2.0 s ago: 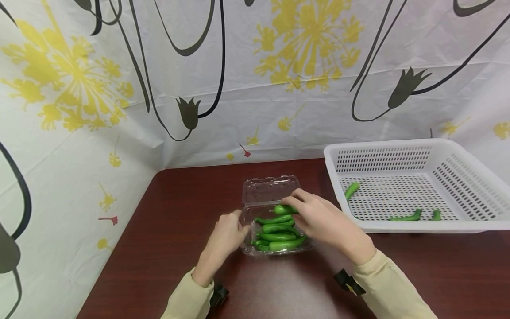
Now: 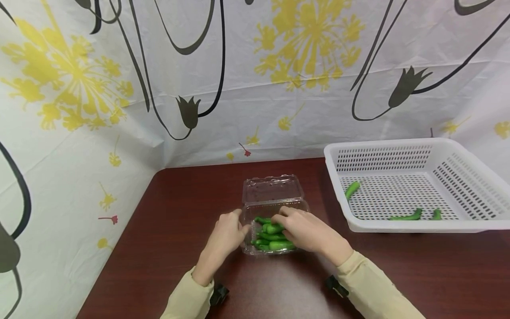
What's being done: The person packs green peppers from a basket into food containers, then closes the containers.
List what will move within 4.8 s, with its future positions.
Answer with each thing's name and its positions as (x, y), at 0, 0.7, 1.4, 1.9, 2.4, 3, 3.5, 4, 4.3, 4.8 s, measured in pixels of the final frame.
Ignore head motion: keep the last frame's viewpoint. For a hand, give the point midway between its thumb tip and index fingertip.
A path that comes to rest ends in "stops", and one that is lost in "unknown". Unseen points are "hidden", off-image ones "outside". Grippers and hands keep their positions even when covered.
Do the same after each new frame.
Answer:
short green pepper: (274, 229) (274, 231) (278, 231) (280, 225) (280, 219) (280, 221) (273, 220) (271, 220) (273, 220) (277, 220)
right hand: (284, 227) (284, 230) (289, 232) (292, 226) (294, 223) (294, 227) (289, 231) (286, 230) (288, 225) (295, 213)

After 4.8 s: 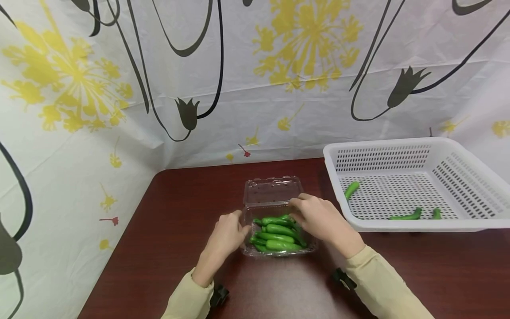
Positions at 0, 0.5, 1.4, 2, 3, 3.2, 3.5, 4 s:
right hand: (294, 214) (303, 202) (324, 186) (335, 180) (344, 176) (345, 179) (345, 183) (347, 189)

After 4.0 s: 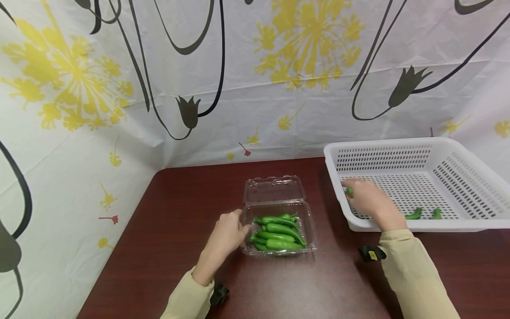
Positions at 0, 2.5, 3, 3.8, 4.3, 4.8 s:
long curved green pepper: (350, 192) (359, 214) (359, 215) (362, 203) (366, 193) (371, 186)
right hand: (347, 188) (367, 213) (368, 214) (370, 205) (374, 196) (377, 188)

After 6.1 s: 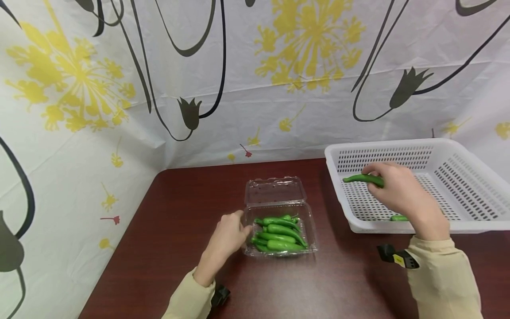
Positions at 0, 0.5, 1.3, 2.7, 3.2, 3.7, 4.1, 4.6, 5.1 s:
long curved green pepper: (366, 178) (357, 177) (336, 179) (305, 192) (298, 197) (288, 206) (285, 210) (280, 216) (274, 221)
right hand: (370, 179) (361, 178) (339, 181) (310, 194) (305, 198) (296, 206) (294, 212) (290, 217) (287, 223)

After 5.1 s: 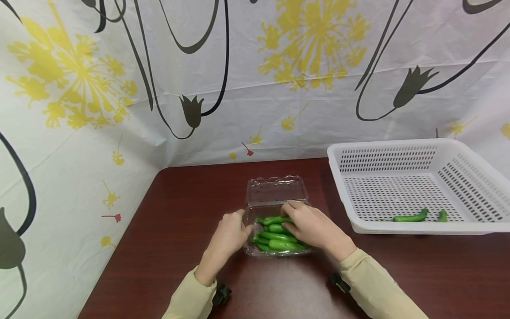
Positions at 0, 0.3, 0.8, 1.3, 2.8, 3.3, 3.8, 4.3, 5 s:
long curved green pepper: (276, 220) (276, 220) (274, 221) (273, 222) (276, 231) (276, 232) (283, 232) stops
right hand: (288, 222) (288, 223) (287, 222) (286, 223) (289, 229) (289, 230) (295, 219) (310, 203) (325, 196)

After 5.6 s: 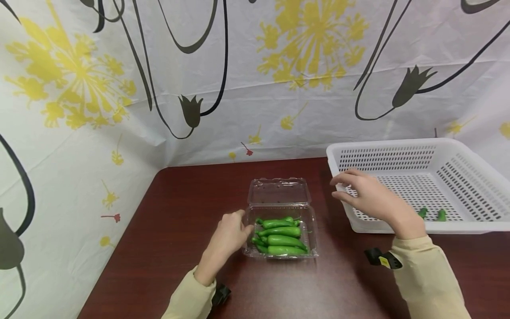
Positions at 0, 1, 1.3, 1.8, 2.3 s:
right hand: (337, 191) (365, 186) (374, 185) (387, 187) (397, 188)

